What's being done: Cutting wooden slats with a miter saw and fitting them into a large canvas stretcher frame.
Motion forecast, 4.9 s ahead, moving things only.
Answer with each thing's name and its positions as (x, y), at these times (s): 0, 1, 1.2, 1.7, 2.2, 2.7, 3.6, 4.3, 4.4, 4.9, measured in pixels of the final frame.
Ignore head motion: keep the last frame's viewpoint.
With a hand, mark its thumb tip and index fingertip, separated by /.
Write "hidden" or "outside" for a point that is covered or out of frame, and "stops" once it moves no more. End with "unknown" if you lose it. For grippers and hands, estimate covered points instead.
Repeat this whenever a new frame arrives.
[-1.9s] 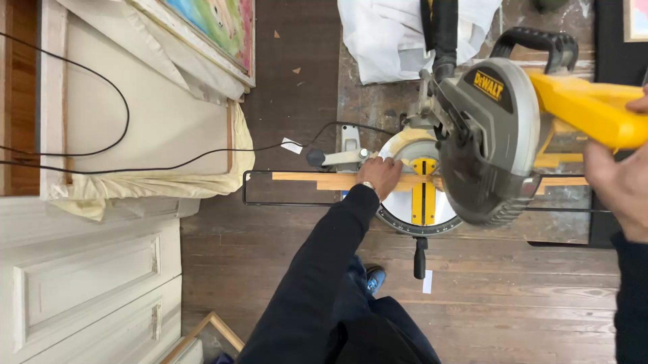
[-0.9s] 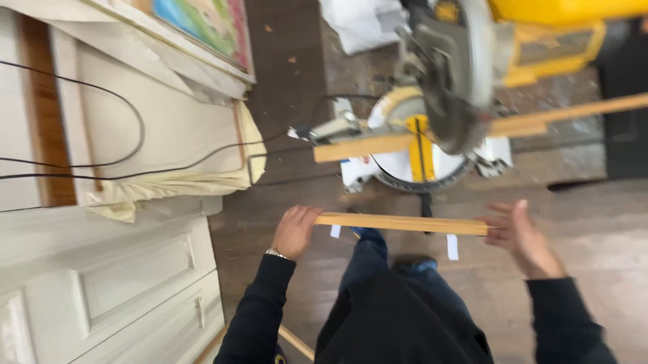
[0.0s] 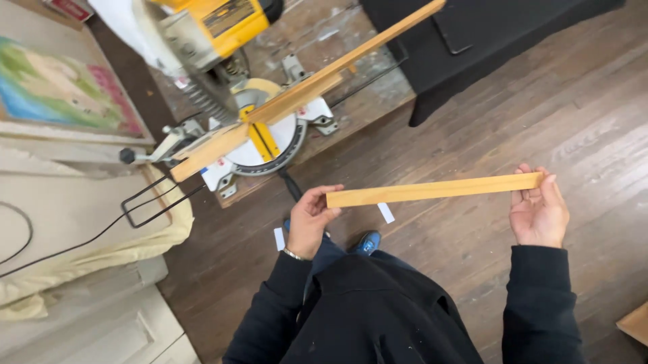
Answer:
short wooden slat: (433, 189) outside outside outside outside outside outside outside outside outside
left hand: (339, 211)/(334, 188) outside outside outside outside outside outside outside outside outside
right hand: (553, 174)/(540, 170) outside outside outside outside outside outside outside unknown

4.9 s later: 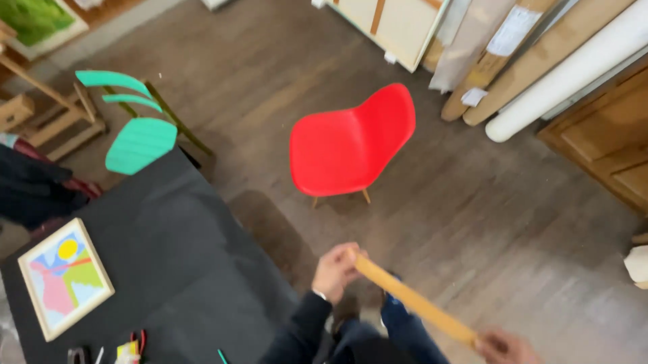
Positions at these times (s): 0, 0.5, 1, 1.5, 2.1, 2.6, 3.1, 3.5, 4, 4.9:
short wooden slat: (415, 301) (376, 178) (280, 66) outside outside outside outside outside outside outside
left hand: (352, 263)/(355, 254) (288, 206)/(290, 198) (196, 83)/(200, 81) (151, 9)/outside outside outside outside outside outside outside
right hand: (484, 338)/(487, 334) (459, 147)/(445, 146) (354, 37)/(346, 42) outside outside outside outside outside outside outside

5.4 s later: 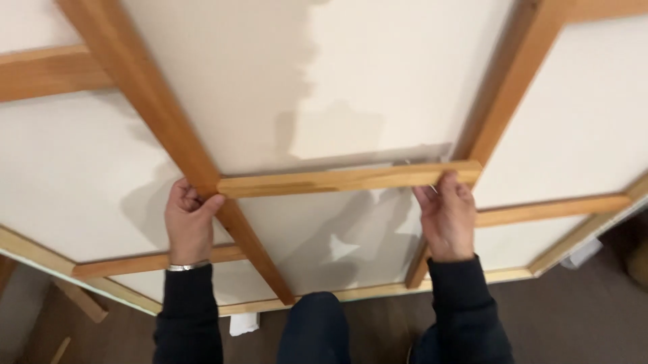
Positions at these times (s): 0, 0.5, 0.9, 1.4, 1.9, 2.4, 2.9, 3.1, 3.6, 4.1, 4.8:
short wooden slat: (349, 179) (329, 153) (333, 137) (340, 133) (353, 123) (368, 120) (390, 113) (395, 111) (394, 108) (388, 147) (400, 109)
left hand: (219, 197)/(199, 176) (213, 177)/(200, 160) (221, 160)/(205, 145) (229, 150)/(215, 135) (244, 136)/(230, 121) (258, 129)/(246, 114) (278, 119)/(266, 102) (282, 120)/(270, 102) (281, 120)/(267, 103) (310, 172)/(302, 147) (286, 118)/(250, 87)
right hand: (455, 175)/(443, 178) (427, 138)/(411, 141) (434, 122)/(415, 127) (448, 129)/(436, 125) (459, 122)/(449, 116) (471, 123)/(461, 117) (492, 122)/(483, 116) (494, 117)/(484, 110) (492, 112)/(480, 106) (494, 140)/(480, 133) (506, 116)/(495, 110)

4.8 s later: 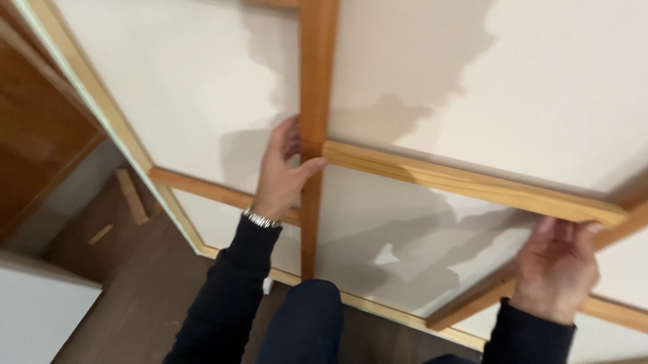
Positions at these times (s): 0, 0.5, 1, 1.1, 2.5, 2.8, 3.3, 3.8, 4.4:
short wooden slat: (468, 183) (462, 181) (428, 173) (421, 171) (416, 163) (421, 163) (431, 166) (432, 165) (455, 173)
left hand: (325, 159)/(292, 113) (324, 152)/(312, 130) (297, 155)/(285, 132) (291, 154)/(280, 133) (284, 141)/(276, 121) (287, 139)/(278, 118) (293, 140)/(286, 119) (294, 138)/(286, 117) (313, 144)/(306, 120)
right hand: (605, 225)/(589, 212) (590, 218)/(572, 201) (561, 206)/(548, 198) (554, 204)/(542, 195) (546, 197)/(592, 197) (550, 200)/(596, 200) (560, 207)/(608, 206) (563, 205)/(612, 204) (578, 211)/(632, 210)

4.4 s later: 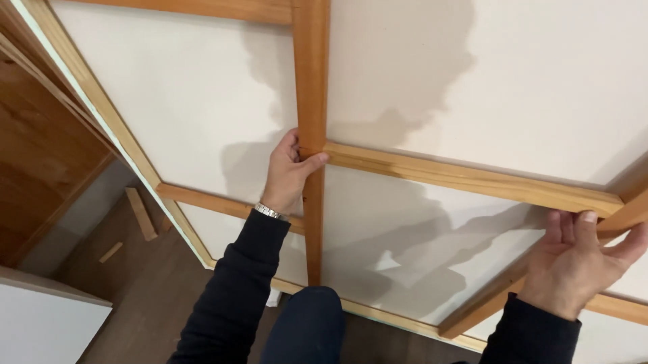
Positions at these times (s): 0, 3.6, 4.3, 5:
short wooden slat: (469, 179) outside hidden hidden
left hand: (325, 154)/(318, 131) outside unknown

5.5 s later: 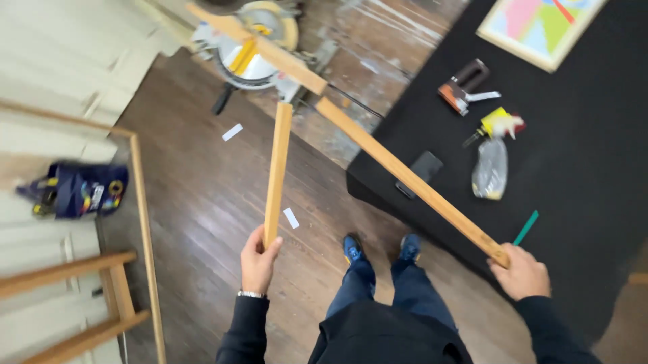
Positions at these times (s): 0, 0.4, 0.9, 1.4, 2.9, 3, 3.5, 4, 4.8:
short wooden slat: (276, 175) (369, 217) (450, 317) (451, 282) (451, 271) stops
long wooden slat: (420, 188) (491, 294) (485, 278) (487, 290) (495, 298) stops
left hand: (281, 240)/(272, 225) (330, 260)/(322, 239) (413, 294)/(426, 289) (421, 264)/(431, 259) (395, 233)/(400, 220) (391, 230)/(397, 222) (393, 228)/(391, 206) (392, 226)/(390, 207) (392, 226)/(397, 208)
right hand: (488, 263)/(497, 255) outside/(556, 352) (554, 333)/(561, 318) (495, 325)/(500, 311) (488, 310)/(505, 300) (485, 310)/(506, 300) (492, 314)/(508, 302) stops

